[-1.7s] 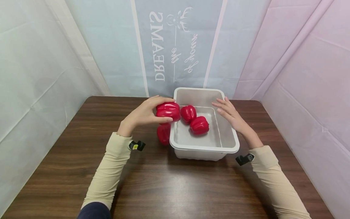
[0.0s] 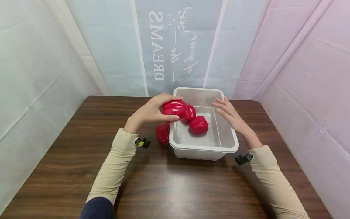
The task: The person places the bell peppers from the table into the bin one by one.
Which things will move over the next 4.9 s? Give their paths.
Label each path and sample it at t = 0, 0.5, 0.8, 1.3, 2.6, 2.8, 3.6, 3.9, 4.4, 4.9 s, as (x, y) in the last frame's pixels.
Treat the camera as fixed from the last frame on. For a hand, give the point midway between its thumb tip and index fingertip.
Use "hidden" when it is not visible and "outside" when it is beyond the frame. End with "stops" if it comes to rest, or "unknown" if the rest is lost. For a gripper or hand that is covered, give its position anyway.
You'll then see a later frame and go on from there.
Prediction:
red bell pepper: (174, 110) (178, 111) (179, 111) (182, 111) (186, 111) (185, 111) (186, 115) stops
left hand: (182, 109) (185, 110) (187, 110) (189, 111) (194, 110) (194, 110) (195, 114) stops

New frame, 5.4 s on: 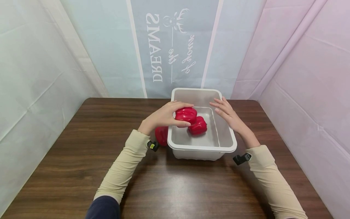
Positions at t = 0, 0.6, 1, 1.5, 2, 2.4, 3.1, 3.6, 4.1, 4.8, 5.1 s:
red bell pepper: (186, 116) (186, 118) (198, 140) stops
left hand: (194, 116) (194, 117) (190, 114) (186, 114) (184, 114) unknown

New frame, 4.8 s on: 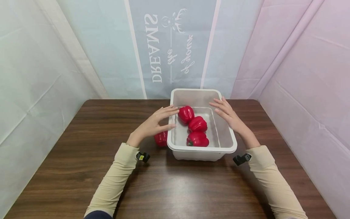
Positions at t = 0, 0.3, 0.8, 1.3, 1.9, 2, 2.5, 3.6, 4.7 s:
left hand: (179, 120) (177, 120) (176, 121) (174, 122) (172, 123) (171, 123) (169, 124) (167, 125) (168, 129)

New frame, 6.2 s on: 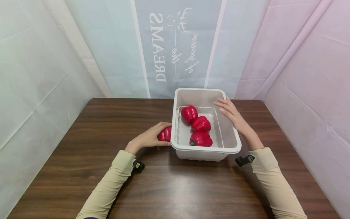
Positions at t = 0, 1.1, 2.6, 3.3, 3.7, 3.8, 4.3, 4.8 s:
red bell pepper: (165, 134) (165, 135) (165, 132) (163, 129) (163, 128) stops
left hand: (174, 135) (173, 136) (173, 133) (171, 130) (170, 129) stops

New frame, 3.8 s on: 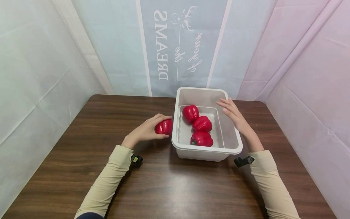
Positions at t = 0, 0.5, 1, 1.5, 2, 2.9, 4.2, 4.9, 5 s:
red bell pepper: (164, 127) (164, 126) (163, 125) (163, 123) (161, 121) (161, 118) (163, 114) stops
left hand: (172, 128) (172, 127) (171, 126) (171, 124) (169, 122) (169, 118) (170, 115) stops

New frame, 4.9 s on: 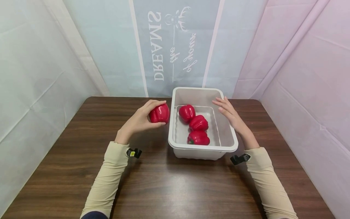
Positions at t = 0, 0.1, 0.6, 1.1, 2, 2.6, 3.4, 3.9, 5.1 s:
red bell pepper: (159, 113) (159, 113) (159, 112) (161, 110) (164, 107) (167, 107) (171, 107) (172, 107) (175, 106)
left hand: (166, 114) (167, 114) (167, 113) (168, 111) (172, 108) (175, 108) (178, 108) (179, 108) (184, 108)

